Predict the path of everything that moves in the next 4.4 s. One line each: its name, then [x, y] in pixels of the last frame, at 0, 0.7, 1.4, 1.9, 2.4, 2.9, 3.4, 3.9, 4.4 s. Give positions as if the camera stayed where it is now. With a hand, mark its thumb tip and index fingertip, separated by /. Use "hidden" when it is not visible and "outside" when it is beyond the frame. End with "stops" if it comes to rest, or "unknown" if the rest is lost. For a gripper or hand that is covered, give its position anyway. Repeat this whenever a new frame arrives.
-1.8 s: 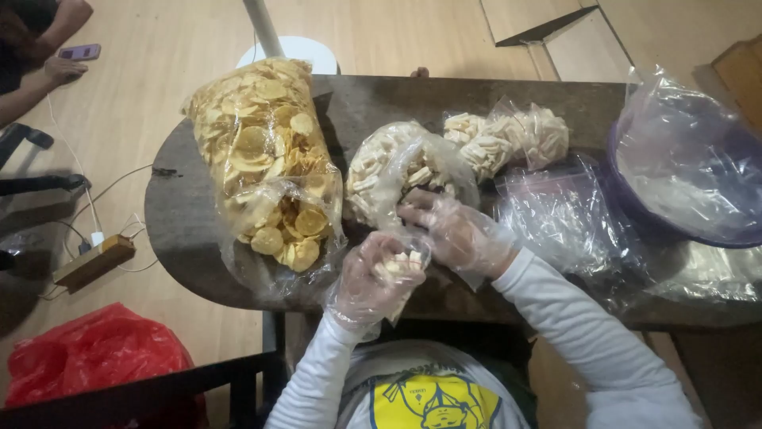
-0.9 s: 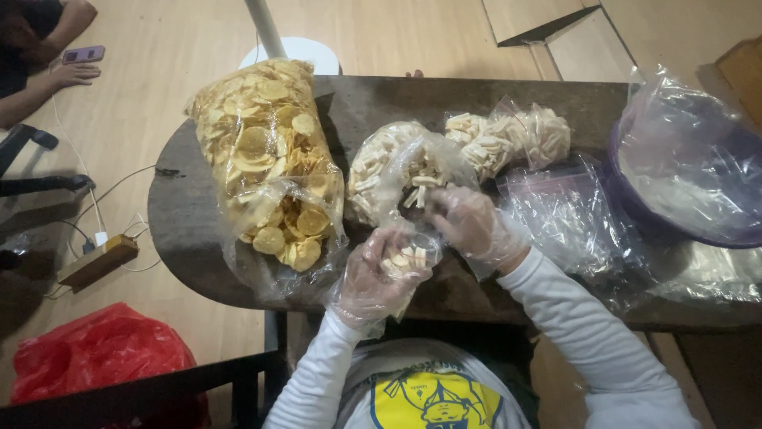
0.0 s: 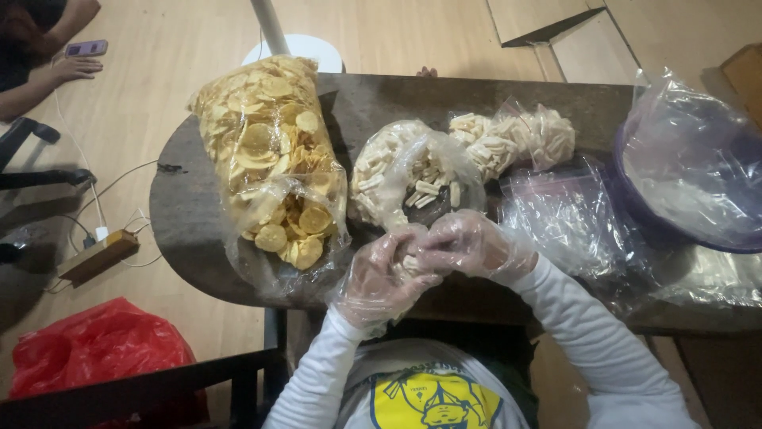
white snack stick: hidden hidden [417, 206] [441, 218] [425, 236] hidden hidden hidden hidden
left hand: [450, 273]/[424, 230] [436, 272]/[415, 246] [429, 268]/[406, 241] [440, 269]/[410, 241] [436, 268]/[411, 240] [419, 254]/[407, 238] [418, 262]/[403, 238] [415, 258]/[393, 235] [443, 280]/[406, 237]
right hand: [418, 259]/[415, 251] [441, 195]/[439, 189] [430, 229]/[436, 215] [453, 214]/[446, 206] [429, 234]/[429, 220] [445, 285]/[411, 236] [433, 257]/[430, 247] [426, 258]/[432, 249] [449, 238]/[428, 233]

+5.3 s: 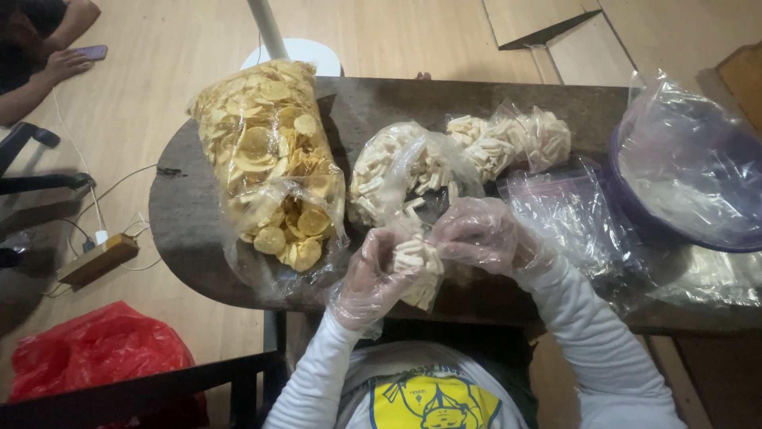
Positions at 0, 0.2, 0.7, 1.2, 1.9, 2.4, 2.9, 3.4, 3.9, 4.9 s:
small zip bag of white snack sticks: [417, 267] [418, 269] [421, 278] [414, 279] [412, 280] [410, 277] [409, 283] stops
left hand: [430, 268]/[412, 241] [423, 273]/[400, 248] [420, 275]/[405, 244] [394, 243]/[406, 247] [399, 240]/[406, 244] [386, 237]/[394, 244] [390, 237]/[396, 248] [390, 238]/[394, 247] [394, 241]/[394, 246] [387, 246]/[394, 254]
right hand: [435, 248]/[441, 249] [439, 246]/[436, 257] [418, 231]/[408, 199] [422, 215]/[429, 205] [428, 250]/[427, 252] [437, 263]/[426, 253] [437, 268]/[430, 260] [454, 270]/[440, 282] [431, 269]/[426, 268] [419, 230]/[405, 214]

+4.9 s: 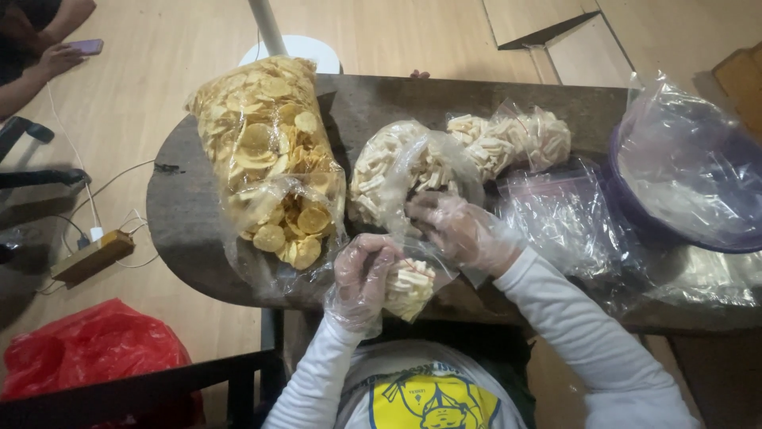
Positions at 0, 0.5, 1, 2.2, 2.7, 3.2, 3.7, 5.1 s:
small zip bag of white snack sticks: [410, 285] [407, 280] [409, 285] [414, 275] [423, 266] [422, 268] [484, 177] [457, 128]
left hand: [389, 245]/[396, 253] [387, 239]/[389, 242] [400, 243]/[400, 245] [412, 235]/[411, 237] [430, 237]/[422, 225] [424, 234]/[415, 232] [394, 230]/[393, 230] [516, 276]/[516, 267]
right hand: [420, 229]/[406, 213] [423, 224]/[428, 216] [422, 250]/[410, 239] [449, 255]/[430, 251] [431, 249]/[431, 238] [434, 236]/[430, 227] [633, 174]/[546, 158] [636, 221]/[647, 210]

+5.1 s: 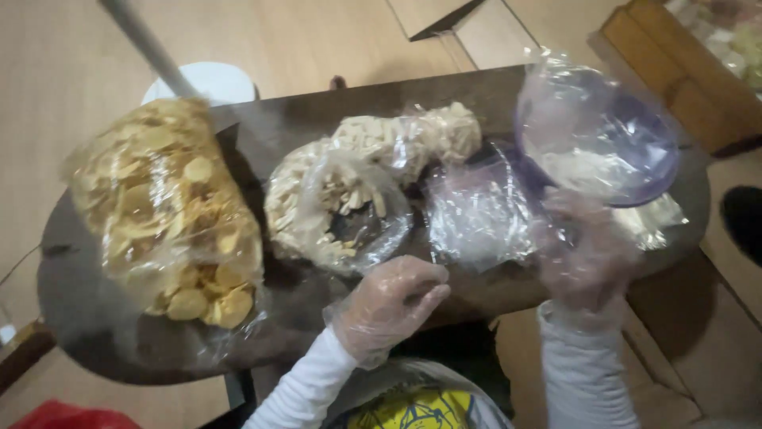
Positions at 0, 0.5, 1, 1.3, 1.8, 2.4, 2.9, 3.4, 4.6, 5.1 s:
empty clear zip bag: hidden hidden hidden [520, 218] [485, 223] [400, 261] [360, 276] [359, 272] [371, 290] [381, 284]
left hand: [445, 288]/[442, 279] [476, 233]/[502, 208] [511, 248]/[509, 212] [523, 246]/[506, 221] [467, 199]/[468, 212] [374, 249]/[351, 261] [385, 281]/[368, 275] [352, 265]/[365, 276] [366, 274]/[375, 299] [388, 293]/[387, 298]
right hand: [541, 214]/[550, 201] [493, 239]/[515, 202] [496, 250]/[516, 220] [503, 257]/[497, 238] [500, 249]/[507, 232] [415, 279]/[422, 265] [362, 293]/[362, 281] [361, 287]/[365, 266] [366, 299]/[375, 286] [376, 285]/[384, 298]

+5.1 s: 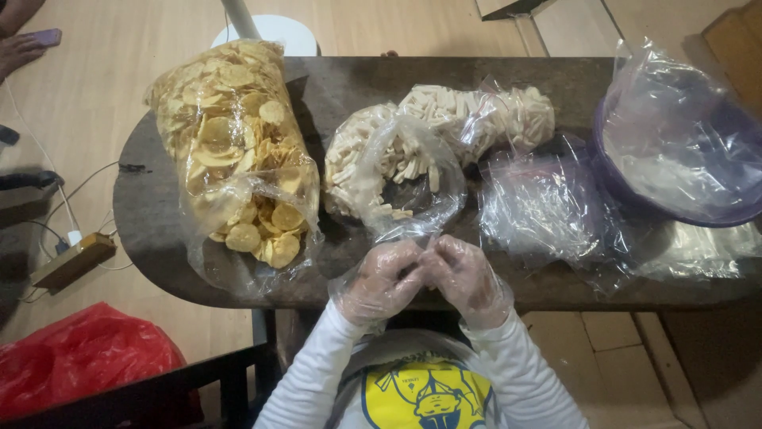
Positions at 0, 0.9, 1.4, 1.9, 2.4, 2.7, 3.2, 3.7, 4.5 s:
empty clear zip bag: [423, 254] [417, 258] [418, 256] [418, 248] [418, 244] [421, 244] [403, 242] [398, 262] [416, 275]
left hand: [433, 263]/[430, 268] [415, 245]/[422, 255] [424, 250]/[424, 258] [408, 246]/[408, 258] [429, 256]/[425, 263] [437, 269]/[430, 268] [401, 248]/[377, 202] [396, 242]/[398, 245] [419, 304]/[429, 243]
right hand: [416, 254]/[421, 269] [416, 258]/[413, 265] [406, 268]/[409, 262] [423, 244]/[437, 253] [412, 264]/[407, 242] [415, 249]/[416, 220] [433, 253]/[427, 237] [425, 253]/[416, 235] [414, 272]/[410, 255]

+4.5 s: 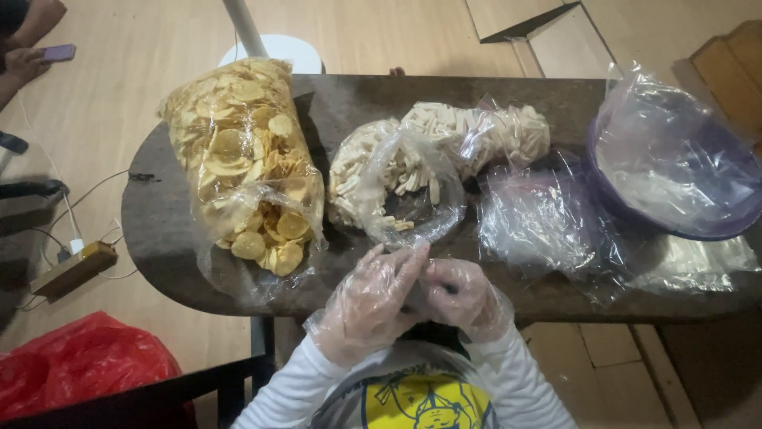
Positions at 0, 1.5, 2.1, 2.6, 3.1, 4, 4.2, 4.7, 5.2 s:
empty clear zip bag: [417, 284] [397, 269] [394, 274] [388, 270] [390, 255] [377, 245] stops
left hand: [419, 312]/[430, 250] [425, 280]/[408, 243] [422, 289]/[407, 250] [421, 274]/[406, 240] [387, 257]/[379, 235] [391, 249]/[377, 230] [398, 255]/[384, 229] [394, 249]/[380, 228] [399, 255]/[381, 231]
right hand: [415, 281]/[411, 264] [399, 286]/[404, 288] [398, 287]/[402, 286] [399, 293]/[393, 257] [400, 263]/[404, 241] [387, 216]/[387, 198] [396, 233]/[387, 224] [382, 218]/[377, 213] [399, 220]/[395, 213]

